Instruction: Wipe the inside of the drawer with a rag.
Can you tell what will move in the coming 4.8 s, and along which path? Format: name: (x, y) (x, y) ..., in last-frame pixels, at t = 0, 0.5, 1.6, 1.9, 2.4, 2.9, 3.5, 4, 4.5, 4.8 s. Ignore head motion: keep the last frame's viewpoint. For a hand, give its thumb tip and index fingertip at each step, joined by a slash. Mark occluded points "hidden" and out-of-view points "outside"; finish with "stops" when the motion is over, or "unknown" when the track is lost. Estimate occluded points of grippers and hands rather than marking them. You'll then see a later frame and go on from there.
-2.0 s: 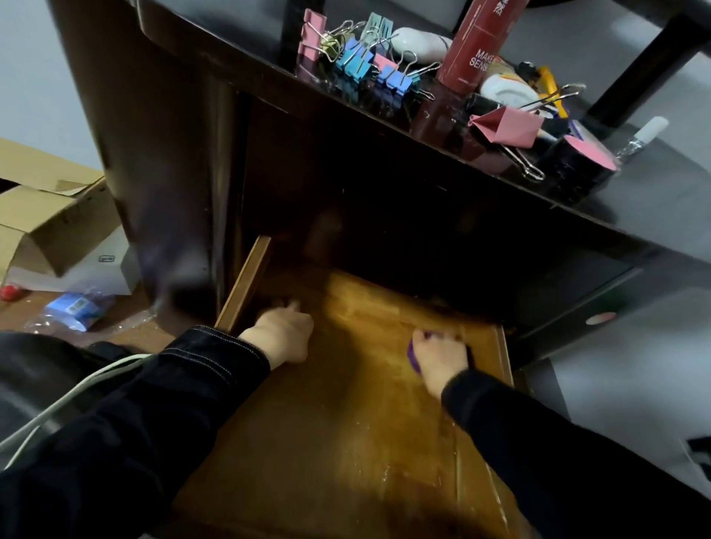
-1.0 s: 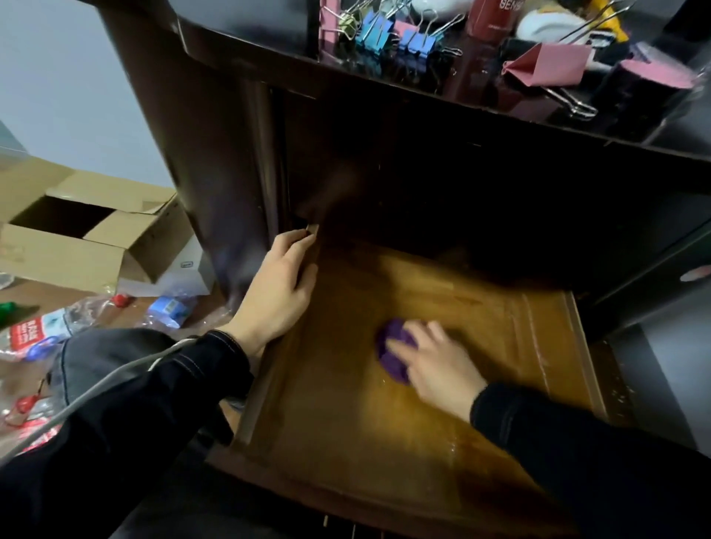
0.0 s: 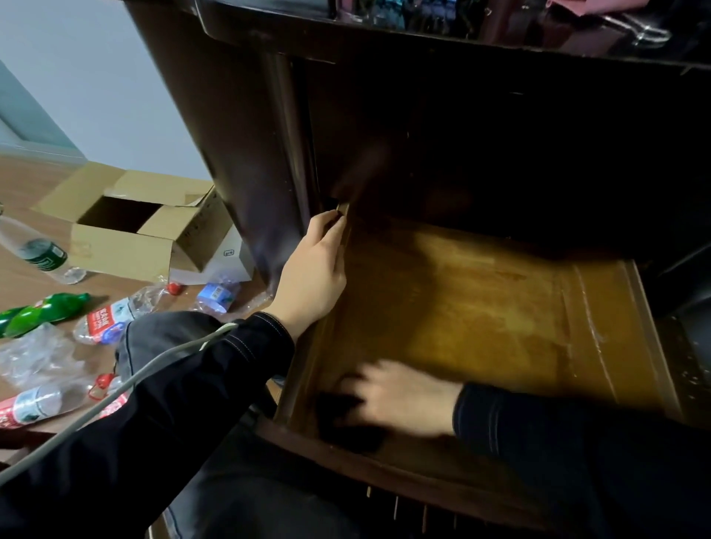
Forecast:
purple rag: (342, 418) (486, 461) (544, 356) (571, 456) (570, 445) (380, 278) (348, 258) (356, 255) (353, 273) (332, 407)
left hand: (338, 246)/(345, 213) (338, 255)/(342, 215) (337, 261)/(346, 232) (341, 261)/(349, 233) (341, 261)/(349, 227) (326, 246)/(324, 219) (324, 239)/(327, 219) stops
right hand: (375, 409)/(345, 413) (514, 451)/(507, 463) (560, 362)/(549, 346) (579, 425)/(559, 423) (594, 435)/(559, 415) (392, 319)/(389, 280) (346, 266)/(349, 233) (355, 270)/(353, 240) (364, 277)/(355, 255) (341, 408)/(312, 397)

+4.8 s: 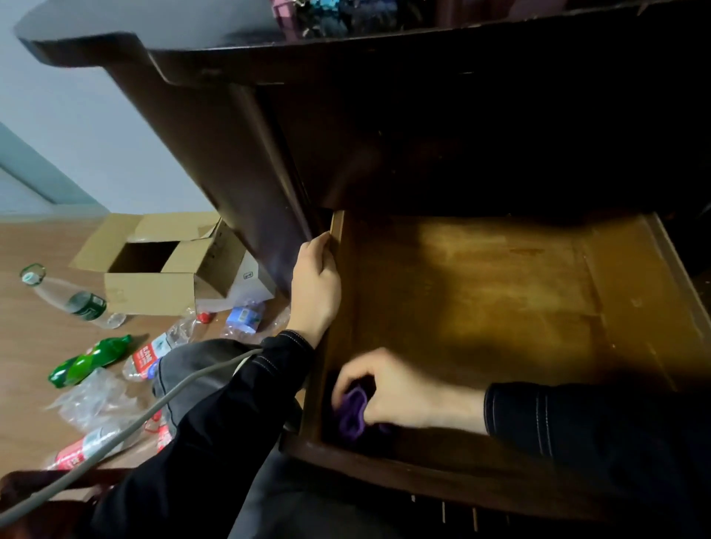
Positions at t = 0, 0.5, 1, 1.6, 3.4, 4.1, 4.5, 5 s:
purple rag: (355, 413) (447, 441) (463, 447) (490, 444) (638, 431) (569, 259) (650, 438) (600, 239)
left hand: (321, 251)/(325, 231) (326, 263)/(327, 221) (421, 305)/(435, 293) (459, 440)/(493, 427) (630, 458)/(652, 445) (579, 272)/(577, 255) (644, 470)/(665, 462) (597, 217)/(594, 218)
right hand: (366, 413)/(335, 407) (466, 440)/(434, 451) (487, 452)/(438, 452) (620, 392)/(587, 364) (706, 362)/(682, 363) outside/(684, 358) (710, 367)/(689, 364) outside/(701, 357)

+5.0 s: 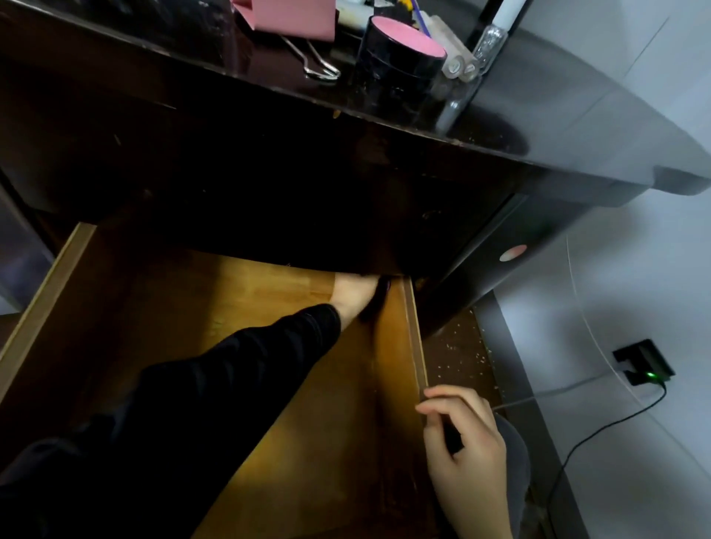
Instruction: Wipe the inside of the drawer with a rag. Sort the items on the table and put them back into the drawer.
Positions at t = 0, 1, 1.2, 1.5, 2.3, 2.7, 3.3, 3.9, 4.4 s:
purple rag: (380, 293) (422, 421) (425, 447) (378, 290) (400, 402) (498, 282) (553, 83) (568, 34) (575, 82)
left hand: (379, 274)/(378, 274) (425, 489)/(417, 451) (409, 496)/(412, 474) (369, 284)/(371, 281) (409, 420)/(419, 386) (545, 317)/(567, 196) outside outside unknown
right hand: (429, 417)/(416, 410) (452, 413)/(443, 393) (450, 412)/(442, 395) (449, 412)/(439, 397) (432, 402)/(446, 343) (494, 328)/(542, 219) (556, 89)/(602, 59) outside outside

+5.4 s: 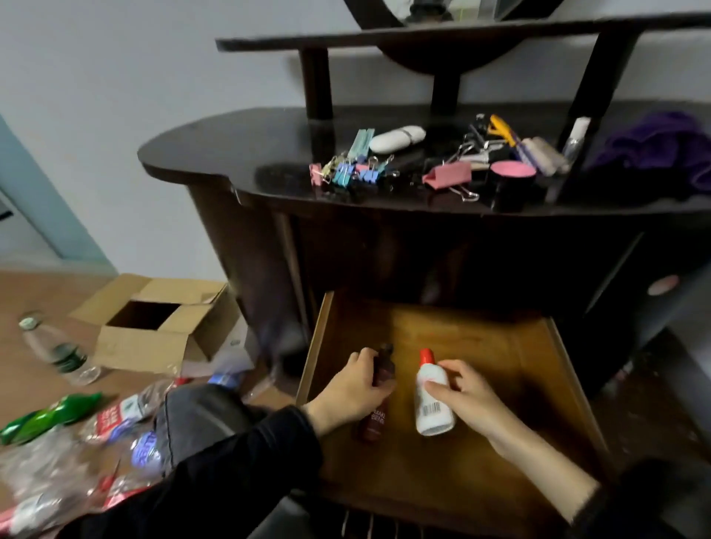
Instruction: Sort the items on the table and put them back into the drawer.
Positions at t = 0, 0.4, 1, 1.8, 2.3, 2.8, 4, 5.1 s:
dark red bottle: (378, 400) (361, 444) (342, 462) (331, 450) stops
white glue bottle with red cap: (432, 398) (404, 422) (367, 458) (356, 461) stops
white roll-on bottle: (397, 139) (397, 139) (397, 139) (397, 139) (397, 139) (410, 131) (495, 136) (389, 469)
left hand: (394, 382)/(379, 359) (379, 416)/(374, 371) (357, 422)/(344, 394) (373, 373)/(368, 361) (438, 173)/(433, 176) (416, 149)/(389, 131) (464, 160)/(471, 130) (374, 435)/(374, 417)
right hand: (422, 381)/(431, 363) (397, 414)/(406, 398) (367, 453)/(379, 432) (388, 407)/(391, 397) (500, 182)/(495, 169) (538, 153)/(533, 139) (506, 147)/(513, 93) (395, 474)/(402, 416)

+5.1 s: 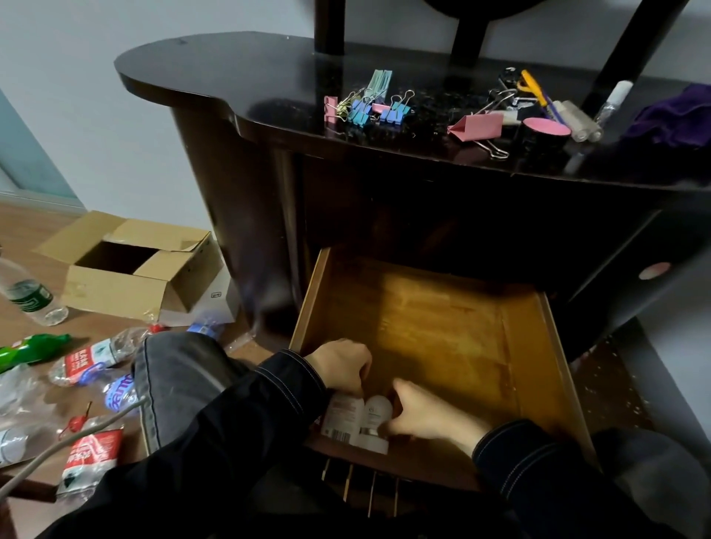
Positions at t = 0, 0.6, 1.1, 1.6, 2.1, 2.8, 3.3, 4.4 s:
white roll-on bottle: (374, 423) (371, 407) stops
light blue sealing clips: (378, 86) (378, 86) (378, 86) (378, 86) (378, 86) outside (552, 252) (505, 439)
left hand: (361, 391)/(362, 375) (431, 315)/(429, 307) (517, 109)/(511, 86) (501, 124)/(495, 121) (481, 75)/(485, 77) outside (558, 244)/(568, 259) (480, 437)/(482, 420)
right hand: (380, 428)/(388, 376) (460, 296)/(455, 293) (543, 150)/(528, 119) (552, 95)/(550, 88) (554, 69)/(547, 78) outside (565, 189)/(566, 160) (520, 395)/(499, 375)

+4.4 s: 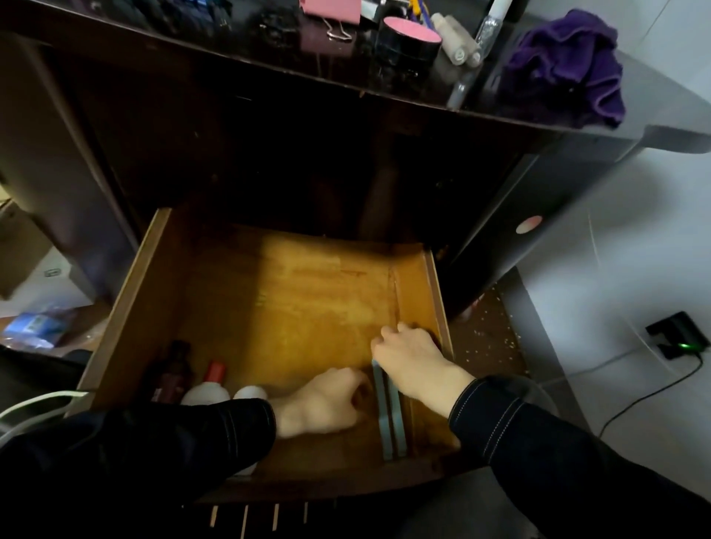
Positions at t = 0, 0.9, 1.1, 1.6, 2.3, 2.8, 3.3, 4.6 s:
light blue sealing clips: (389, 411) (406, 408) (405, 408) (402, 405) (404, 406) (403, 405) hidden hidden
orange and blue scissors: (419, 10) (419, 10) (419, 10) (419, 10) (419, 10) (419, 10) (419, 10) outside
left hand: (364, 413)/(369, 392) (399, 436)/(399, 363) (398, 440)/(399, 363) (397, 437)/(391, 359) (401, 419)/(393, 359) (390, 378)/(383, 347) outside/(420, 14) outside
right hand: (405, 362)/(386, 343) (410, 324)/(405, 324) (411, 323)/(406, 323) (411, 325)/(405, 324) (411, 325)/(405, 324) (412, 325)/(406, 315) (491, 37)/outside outside

